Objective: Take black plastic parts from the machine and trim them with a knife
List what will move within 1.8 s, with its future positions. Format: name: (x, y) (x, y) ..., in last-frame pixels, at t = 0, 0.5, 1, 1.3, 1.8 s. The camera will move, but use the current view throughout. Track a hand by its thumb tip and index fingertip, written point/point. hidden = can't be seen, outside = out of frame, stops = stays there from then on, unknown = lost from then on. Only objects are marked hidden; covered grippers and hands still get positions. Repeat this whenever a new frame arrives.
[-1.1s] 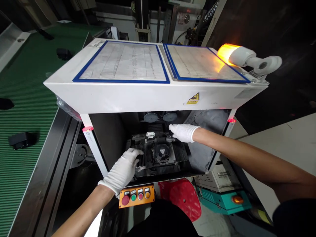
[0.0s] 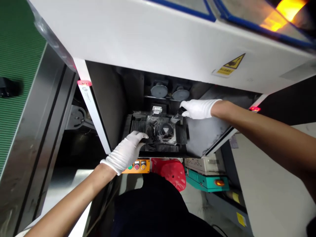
black plastic part: (144, 140) (148, 141) (161, 106) (162, 107) (163, 109)
left hand: (143, 141)/(148, 137) (147, 143)/(152, 139) (157, 110)/(163, 103) (160, 110)/(165, 104) (157, 111)/(162, 105)

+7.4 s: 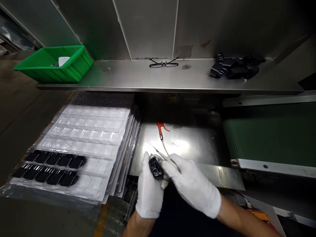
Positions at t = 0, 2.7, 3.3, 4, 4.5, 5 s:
black plastic part: (156, 168) (163, 151) (162, 151) (184, 152) (187, 145) (187, 145)
black plastic part: (151, 159) (151, 159) (151, 159) (151, 159) (154, 156) (158, 151)
white utility knife: (166, 159) (178, 193) (176, 190) (187, 148) (191, 148) (192, 154)
left hand: (154, 157)/(161, 163) (168, 177)/(170, 153) (163, 178)/(169, 155) (159, 162)/(149, 158) (159, 156)/(156, 155) (151, 144)/(165, 145)
right hand: (166, 160)/(167, 178) (176, 177)/(169, 170) (174, 175)/(170, 173) (181, 150)/(182, 154) (187, 147)/(187, 153) (184, 153)/(183, 151)

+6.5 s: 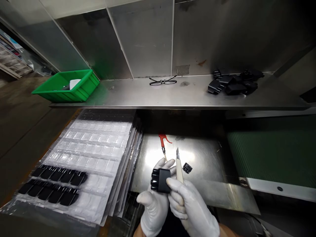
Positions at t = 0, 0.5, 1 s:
white utility knife: (179, 169) (168, 202) (197, 177)
right hand: (168, 177)/(178, 193) (174, 183)/(167, 178) (181, 176)/(180, 169)

